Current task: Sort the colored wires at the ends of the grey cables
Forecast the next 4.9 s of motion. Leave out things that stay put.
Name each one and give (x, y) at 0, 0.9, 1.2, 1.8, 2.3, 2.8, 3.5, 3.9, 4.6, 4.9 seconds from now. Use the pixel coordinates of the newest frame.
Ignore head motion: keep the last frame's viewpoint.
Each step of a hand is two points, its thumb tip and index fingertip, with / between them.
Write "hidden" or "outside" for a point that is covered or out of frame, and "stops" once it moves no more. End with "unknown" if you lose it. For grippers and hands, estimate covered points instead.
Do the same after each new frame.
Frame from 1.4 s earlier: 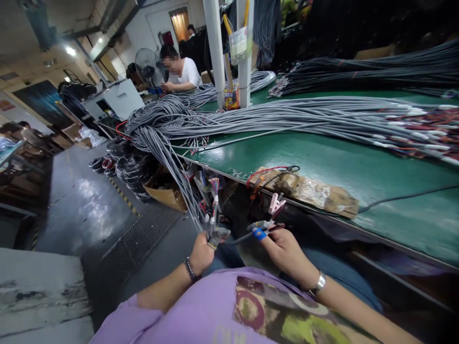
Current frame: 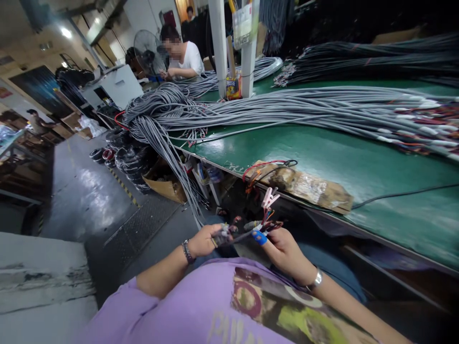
bunch of grey cables with colored wire ends: (228, 236) (251, 230) (226, 216) (244, 226) (241, 221) (241, 216) (247, 222) (242, 217) stops
left hand: (230, 236)/(233, 238) (264, 248)/(249, 248) (241, 215)/(246, 230) (257, 234)/(253, 239) (260, 225)/(253, 235) (261, 221)/(254, 228) (269, 230)/(258, 237) (263, 220)/(258, 236) (268, 223)/(259, 236) (267, 222)/(259, 237)
right hand: (254, 233)/(255, 242) (258, 227)/(257, 234) (251, 230)/(248, 235) (255, 229)/(259, 230) (263, 226)/(265, 233) (262, 226)/(264, 235) (259, 224)/(261, 228) (263, 222)/(267, 230) (262, 214)/(264, 222) (279, 204)/(275, 214)

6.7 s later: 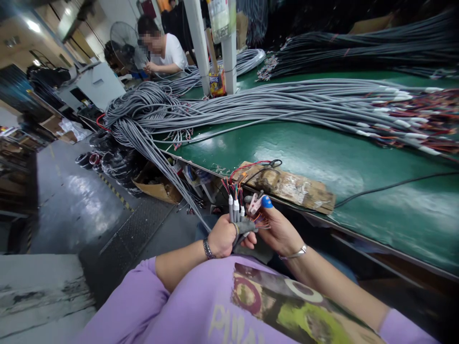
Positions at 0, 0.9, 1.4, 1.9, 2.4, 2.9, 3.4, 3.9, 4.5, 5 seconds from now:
bunch of grey cables with colored wire ends: (235, 214) (228, 216) (230, 214) (228, 218) (229, 216) (229, 216) (225, 218) (238, 225) (228, 220) (229, 222)
left hand: (257, 223)/(252, 233) (250, 223)/(246, 231) (253, 222)/(246, 230) (249, 226)/(245, 234) (251, 221)/(248, 230) (251, 223)/(247, 231) (247, 222)/(244, 233) (261, 236)/(252, 238) (247, 224)/(246, 234) (249, 226)/(247, 238)
right hand: (261, 197)/(245, 205) (265, 198)/(249, 204) (263, 197)/(250, 202) (260, 195)/(250, 200) (266, 197)/(248, 204) (260, 196)/(250, 199) (266, 196)/(253, 200) (247, 225)/(250, 229) (247, 220)/(255, 231) (245, 222)/(248, 228)

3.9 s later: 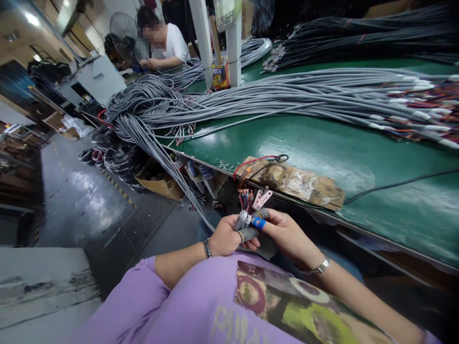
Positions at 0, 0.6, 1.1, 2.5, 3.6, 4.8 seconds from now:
bunch of grey cables with colored wire ends: (242, 221) (232, 216) (233, 218) (236, 210) (235, 210) (238, 222)
left hand: (266, 233)/(256, 235) (252, 220)/(250, 230) (254, 222)/(251, 234) (258, 218)/(252, 229) (258, 216)/(253, 227) (259, 228)/(254, 236)
right hand: (252, 221)/(254, 225) (252, 216)/(260, 227) (249, 218)/(252, 224) (272, 188)/(257, 200) unknown

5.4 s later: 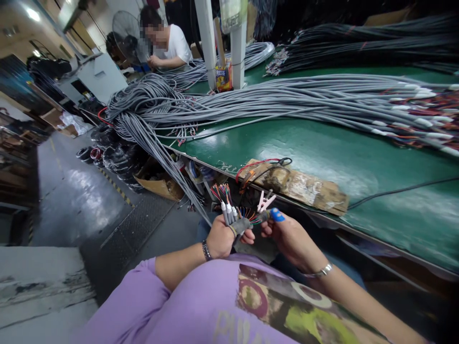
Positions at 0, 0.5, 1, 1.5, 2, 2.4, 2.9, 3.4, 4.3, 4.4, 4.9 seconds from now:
bunch of grey cables with colored wire ends: (229, 216) (241, 210) (242, 213) (239, 214) (240, 213) (240, 212) (237, 216) (235, 216) (235, 218) (234, 218) (239, 213)
left hand: (252, 220)/(249, 231) (265, 218)/(262, 230) (266, 220)/(263, 231) (265, 220)/(261, 231) (264, 217)/(262, 228) (265, 218)/(261, 231) (263, 222)/(260, 234) (258, 217)/(259, 228) (257, 221)/(258, 233) (255, 219)/(257, 230) (261, 215)/(259, 226)

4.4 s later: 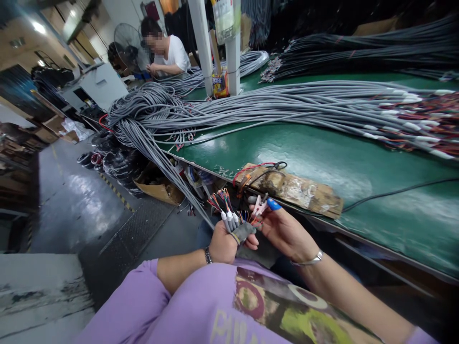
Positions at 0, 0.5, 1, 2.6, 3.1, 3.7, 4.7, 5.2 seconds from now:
bunch of grey cables with colored wire ends: (230, 222) (235, 217) (230, 223) (239, 219) (230, 222) (234, 217) stops
left hand: (251, 223)/(253, 234) (256, 219)/(255, 230) (250, 226)/(249, 237) (260, 222)/(257, 229) (250, 225)/(251, 232) (254, 219)/(254, 227) stops
right hand: (265, 201)/(254, 205) (268, 198)/(247, 204) (264, 217)/(253, 223) (270, 199)/(251, 206) (268, 202)/(252, 207) (269, 201)/(257, 204) stops

